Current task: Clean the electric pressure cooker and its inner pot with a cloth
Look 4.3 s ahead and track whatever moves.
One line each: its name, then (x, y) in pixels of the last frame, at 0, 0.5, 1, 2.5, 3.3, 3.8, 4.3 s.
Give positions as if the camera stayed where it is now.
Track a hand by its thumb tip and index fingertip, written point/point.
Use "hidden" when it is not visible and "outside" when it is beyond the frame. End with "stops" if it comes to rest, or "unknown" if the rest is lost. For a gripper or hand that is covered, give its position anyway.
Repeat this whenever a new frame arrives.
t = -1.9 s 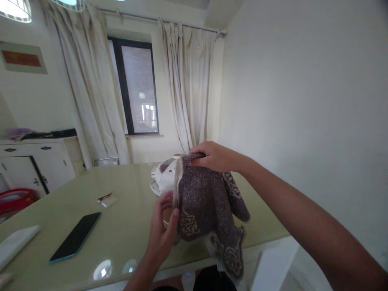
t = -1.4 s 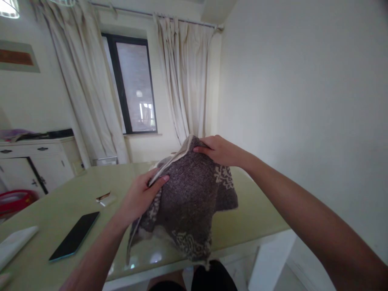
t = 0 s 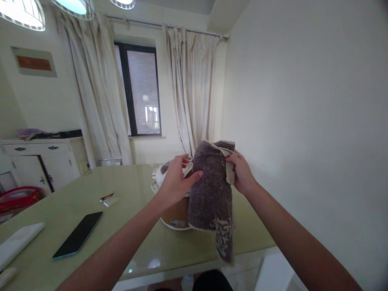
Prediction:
gray-purple patterned cloth: (212, 190) (209, 172) (196, 174) (201, 167) (205, 173) (192, 184) (174, 185)
left hand: (201, 173)/(194, 160) (196, 162)/(192, 159) (194, 152)/(194, 142) (175, 167)/(180, 167) (175, 167)/(179, 167) (170, 164)/(177, 163) (150, 166)/(158, 161)
right hand: (225, 157)/(220, 150) (218, 140)/(224, 135) (205, 146)/(212, 138) (189, 157)/(193, 158) (193, 160)/(194, 158) (189, 184)/(191, 171) (155, 172)/(164, 168)

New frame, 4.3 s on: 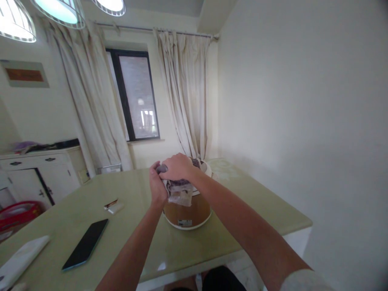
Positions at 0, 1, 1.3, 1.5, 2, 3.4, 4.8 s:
gray-purple patterned cloth: (178, 185) (179, 183) (178, 190) (194, 181) (207, 175) hidden (201, 182)
left hand: (152, 168)/(160, 163) (161, 182)/(161, 165) (152, 180)/(156, 171) (166, 164)/(170, 161) (183, 165)/(186, 167) (175, 162)/(185, 167) (175, 160)/(186, 167)
right hand: (158, 174)/(166, 169) (160, 174)/(169, 168) (169, 196)/(166, 183) (190, 195)/(187, 177) (203, 163)/(205, 162) unknown

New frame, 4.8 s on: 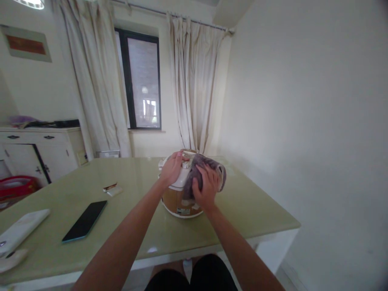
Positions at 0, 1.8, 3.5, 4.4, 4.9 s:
gray-purple patterned cloth: (202, 176) (185, 184) (185, 211) (198, 190) (189, 180)
left hand: (179, 153)/(188, 161) (179, 150)/(188, 152) (190, 166)/(190, 161) (187, 161)/(190, 160) (180, 151)/(190, 156)
right hand: (195, 178)/(196, 168) (181, 186)/(189, 164) (175, 228)/(167, 225) (187, 206)/(182, 192) (169, 197)/(167, 178)

